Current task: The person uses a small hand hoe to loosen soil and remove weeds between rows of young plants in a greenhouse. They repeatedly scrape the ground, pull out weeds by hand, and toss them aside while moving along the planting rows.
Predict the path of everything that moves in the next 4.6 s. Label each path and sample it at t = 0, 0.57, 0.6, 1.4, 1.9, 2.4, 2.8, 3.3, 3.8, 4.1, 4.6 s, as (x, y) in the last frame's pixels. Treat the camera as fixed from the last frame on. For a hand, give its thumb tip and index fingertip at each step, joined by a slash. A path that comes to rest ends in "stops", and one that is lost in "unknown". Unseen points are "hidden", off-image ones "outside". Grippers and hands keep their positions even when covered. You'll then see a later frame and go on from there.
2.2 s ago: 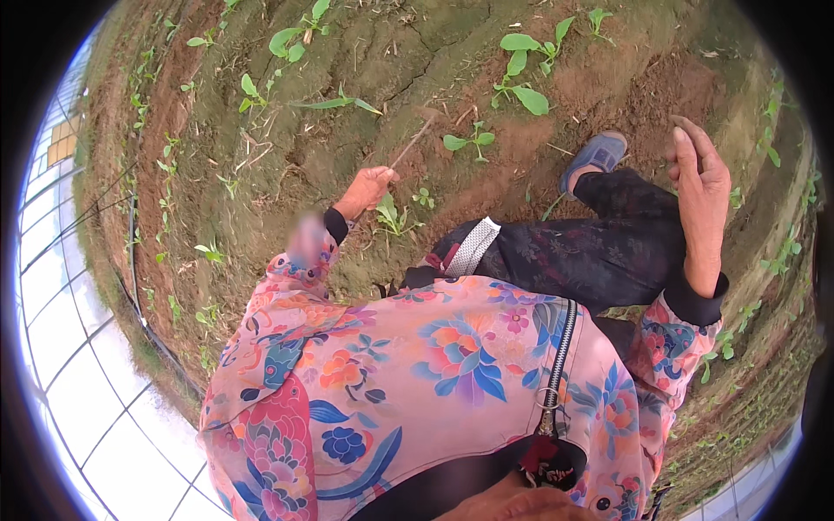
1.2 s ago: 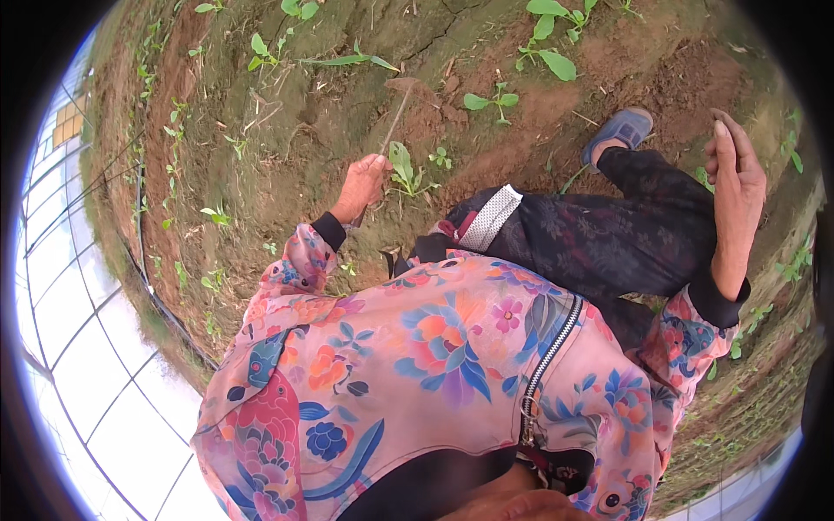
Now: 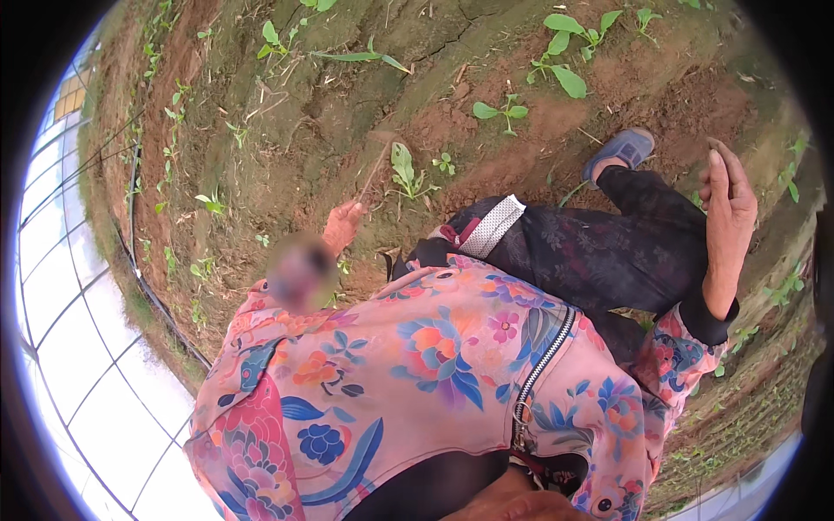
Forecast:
small hand hoe: (374, 171) (517, 149) (511, 153) (542, 143) (551, 127) (695, 89) (737, 144) (746, 151) (718, 196) (753, 184) (742, 200)
left hand: (361, 201)/(366, 210) (483, 172)/(476, 181) (481, 174)/(474, 184) (520, 157)/(514, 170) (524, 142)/(512, 147) (686, 102)/(688, 112) (730, 152)/(730, 158) (796, 344)/(805, 339) (769, 340)/(771, 335) (768, 344)/(768, 339) (775, 340)/(775, 333)
right hand: (714, 156)/(710, 142) (725, 175)/(721, 163) (725, 178)/(722, 165) (729, 180)/(723, 168) (733, 182)/(730, 170) (749, 186)/(743, 175) (706, 166)/(701, 159) (741, 165)/(742, 162) (704, 231)/(718, 216) (741, 196)/(746, 192) (732, 219)/(732, 213)

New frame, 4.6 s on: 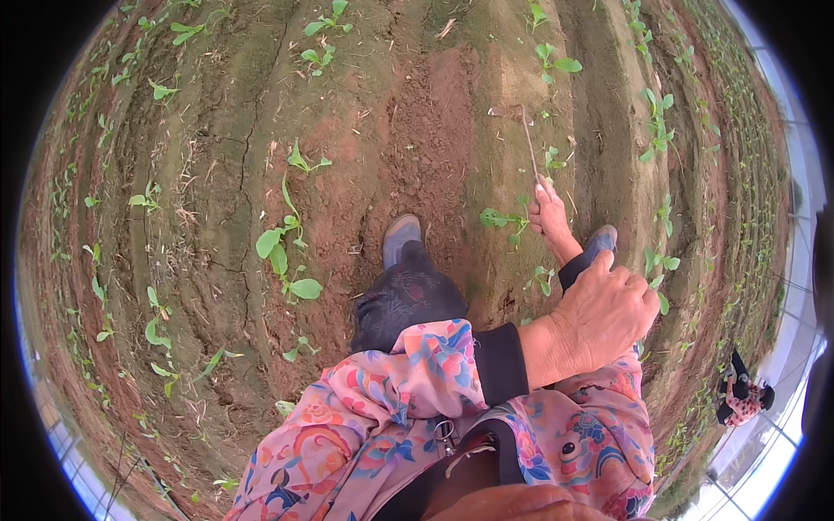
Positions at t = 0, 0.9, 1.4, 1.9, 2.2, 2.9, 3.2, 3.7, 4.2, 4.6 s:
small hand hoe: (533, 156) (532, 232) (586, 141) (585, 170) (590, 225) (589, 218) (591, 253) (591, 187) (521, 50) (534, 52)
left hand: (635, 316)/(631, 308) (632, 318)/(631, 312) (628, 313)/(623, 309) (631, 313)/(623, 310) (629, 324)/(623, 321) (615, 335)/(620, 316) (610, 348)/(614, 334) (638, 347)/(642, 330) (643, 286)/(669, 245) (667, 298)/(688, 244)
right hand: (537, 189)/(538, 177) (540, 271)/(538, 258) (589, 172)/(589, 160) (591, 200)/(590, 190) (596, 255)/(592, 243) (592, 253)/(593, 241) (593, 297)/(594, 282) (592, 234)/(600, 216) (517, 67)/(519, 59) (534, 75)/(541, 64)

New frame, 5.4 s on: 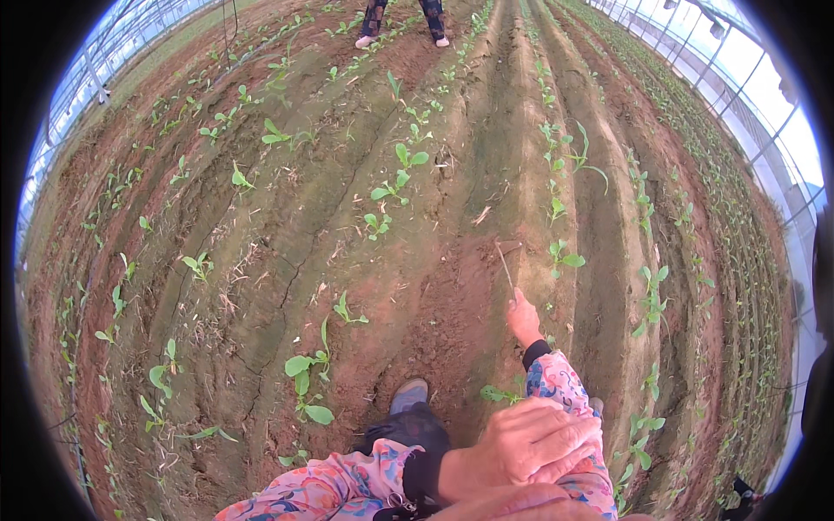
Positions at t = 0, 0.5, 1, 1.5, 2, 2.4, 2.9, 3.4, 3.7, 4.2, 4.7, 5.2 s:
small hand hoe: (508, 276) (489, 261) (468, 291) (500, 225) (503, 340) (483, 246) (434, 279) (444, 235) (422, 301) (445, 344) (466, 417) (487, 414)
left hand: (578, 441)/(589, 414) (427, 431)/(424, 430) (425, 434)/(422, 430) (426, 432)/(423, 430) (433, 426)/(423, 425) (429, 430)/(424, 427) (427, 431)/(424, 430) (429, 430)/(426, 426) (430, 428)/(427, 427) (425, 426)/(423, 425) (391, 430)/(391, 412) (438, 424)/(429, 389)
right hand: (509, 303)/(515, 291) (495, 280)/(497, 275) (474, 312)/(476, 297) (501, 249)/(504, 235) (516, 383)/(519, 360) (487, 263)/(481, 264) (431, 305)/(436, 295) (440, 251)/(444, 244) (418, 335)/(424, 322) (454, 382)/(457, 362) (458, 456)/(468, 437) (461, 444)/(471, 428)

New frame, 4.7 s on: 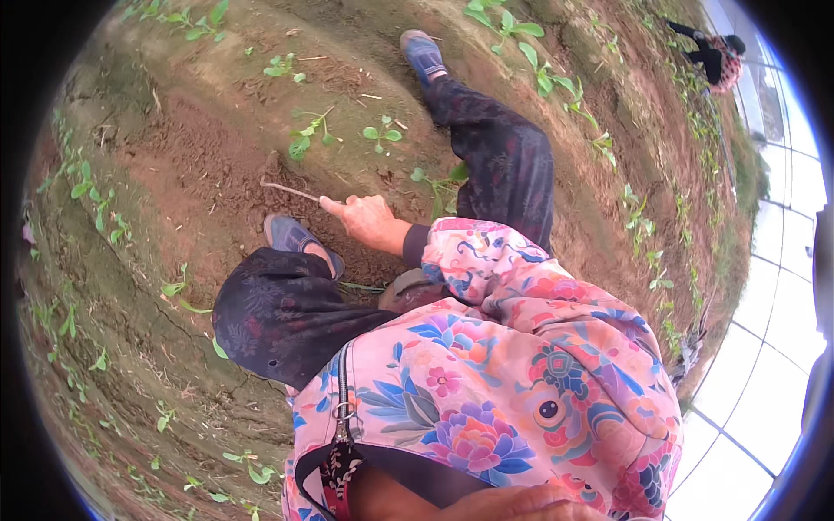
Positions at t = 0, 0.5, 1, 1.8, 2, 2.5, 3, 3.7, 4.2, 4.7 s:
small hand hoe: (300, 194) (248, 194) (344, 125) (569, 138) (547, 128) (410, 19) outside (171, 139) (175, 129) (175, 137)
left hand: (273, 292)/(258, 282) (205, 283)/(178, 273) (213, 255)/(181, 248) (270, 285)/(244, 273) (258, 279)/(225, 270) (247, 226)/(264, 234) (237, 159)/(236, 165) (168, 135)/(183, 135) (172, 125)/(188, 125) (172, 134)/(188, 133)
right hand: (345, 219)/(327, 200) (282, 236)/(271, 215) (356, 207)/(347, 160) (564, 182)/(554, 159) (548, 165)/(539, 151) (431, 43)/(433, 31) outside outside outside outside

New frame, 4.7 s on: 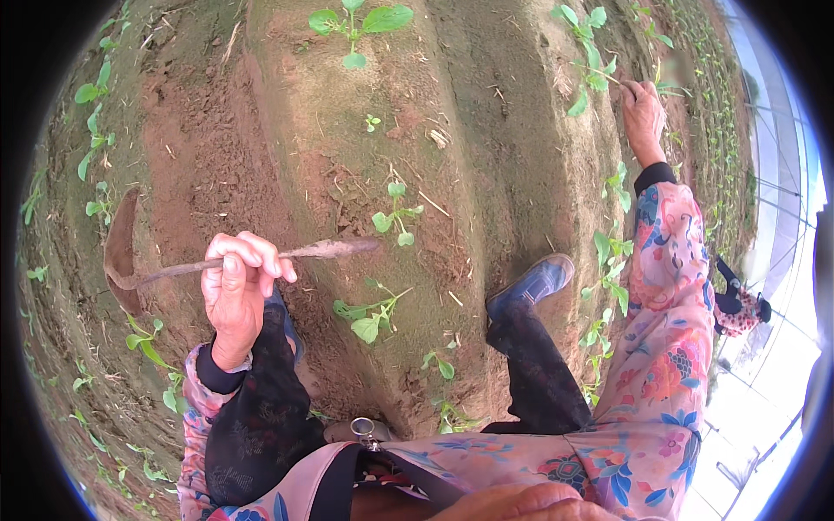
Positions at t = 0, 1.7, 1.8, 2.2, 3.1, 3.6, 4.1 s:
small hand hoe: (228, 262) (545, 195) (545, 172) (561, 266) (561, 282) (476, 136) (502, 206)
left hand: (225, 257)/(252, 263) outside outside outside outside outside/(393, 519) outside/(407, 518)
right hand: (624, 91)/(624, 87) (555, 220)/(561, 222) (549, 200)/(556, 203) (568, 300)/(573, 301) (571, 315)/(575, 316) (482, 155)/(481, 173) (510, 233)/(508, 252)

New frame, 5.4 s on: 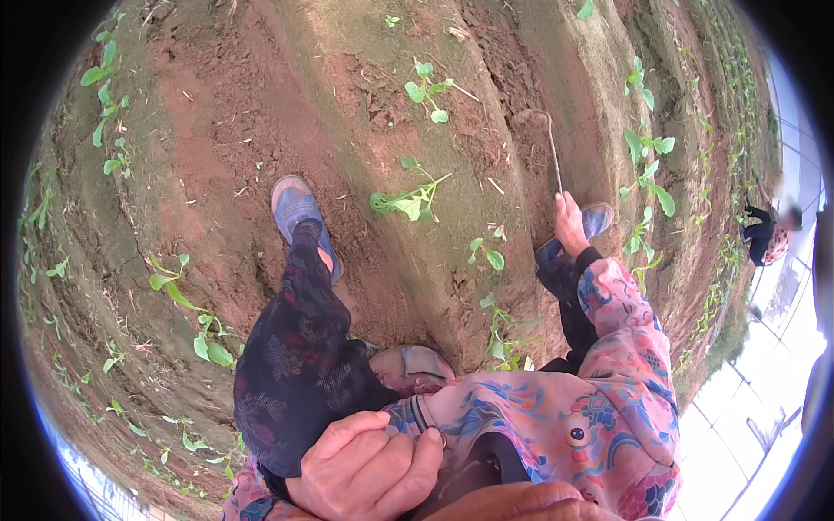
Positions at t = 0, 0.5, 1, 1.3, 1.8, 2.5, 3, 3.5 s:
small hand hoe: (558, 172) (549, 235) (543, 220) (544, 226) (536, 219) (530, 208) (544, 266) (532, 175)
left hand: (427, 456)/(430, 437) (429, 469)/(433, 454) (425, 460)/(428, 450) (424, 466)/(438, 458) (416, 473)/(429, 463) (432, 440)/(424, 434) (441, 426)/(428, 416) unknown
right hand: (555, 197)/(555, 200) (545, 239)/(545, 252) (543, 240)/(542, 258) (544, 241)/(541, 256) (535, 243)/(530, 262) (530, 235)/(534, 239) (543, 296)/(545, 297) (539, 203)/(543, 205)

